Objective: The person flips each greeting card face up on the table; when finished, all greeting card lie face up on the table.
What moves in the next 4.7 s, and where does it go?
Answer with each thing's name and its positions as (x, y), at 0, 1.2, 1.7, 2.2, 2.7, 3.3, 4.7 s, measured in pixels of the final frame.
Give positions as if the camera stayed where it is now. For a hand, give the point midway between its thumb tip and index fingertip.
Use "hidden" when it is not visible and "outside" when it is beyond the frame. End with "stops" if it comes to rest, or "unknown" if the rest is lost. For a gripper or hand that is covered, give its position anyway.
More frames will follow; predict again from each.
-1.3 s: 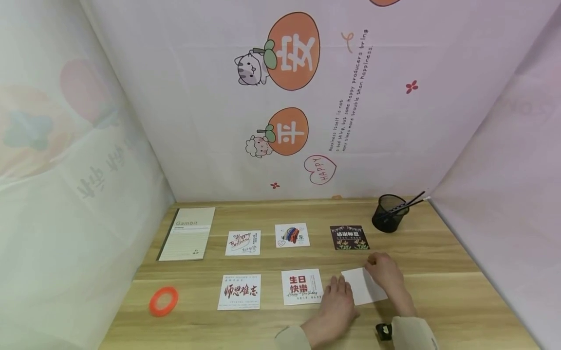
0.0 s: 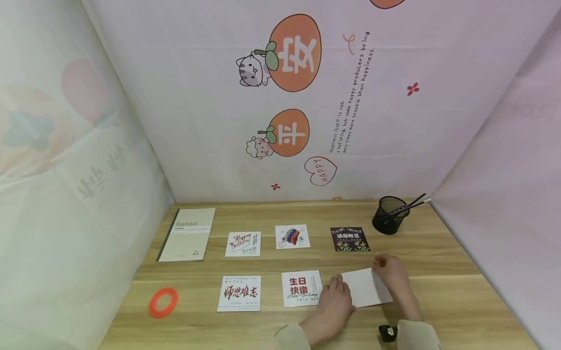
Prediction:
peach greeting card with white back: (366, 288) (363, 285) (361, 282) (360, 279) (358, 275) (355, 266) (360, 276)
left hand: (355, 295) (353, 298) (354, 294) (355, 291) (355, 289) (352, 281) (357, 278)
right hand: (382, 264) (380, 264) (379, 262) (378, 258) (374, 255) (364, 259) (372, 266)

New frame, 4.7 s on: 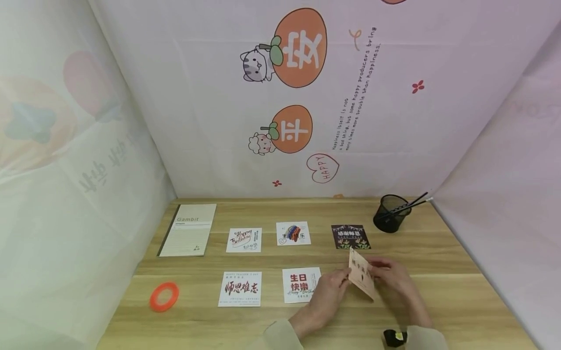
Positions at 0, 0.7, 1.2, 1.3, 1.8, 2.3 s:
left hand: (358, 276) (358, 287) (356, 284) (355, 286) (353, 292) (350, 295)
right hand: (372, 265) (383, 267) stops

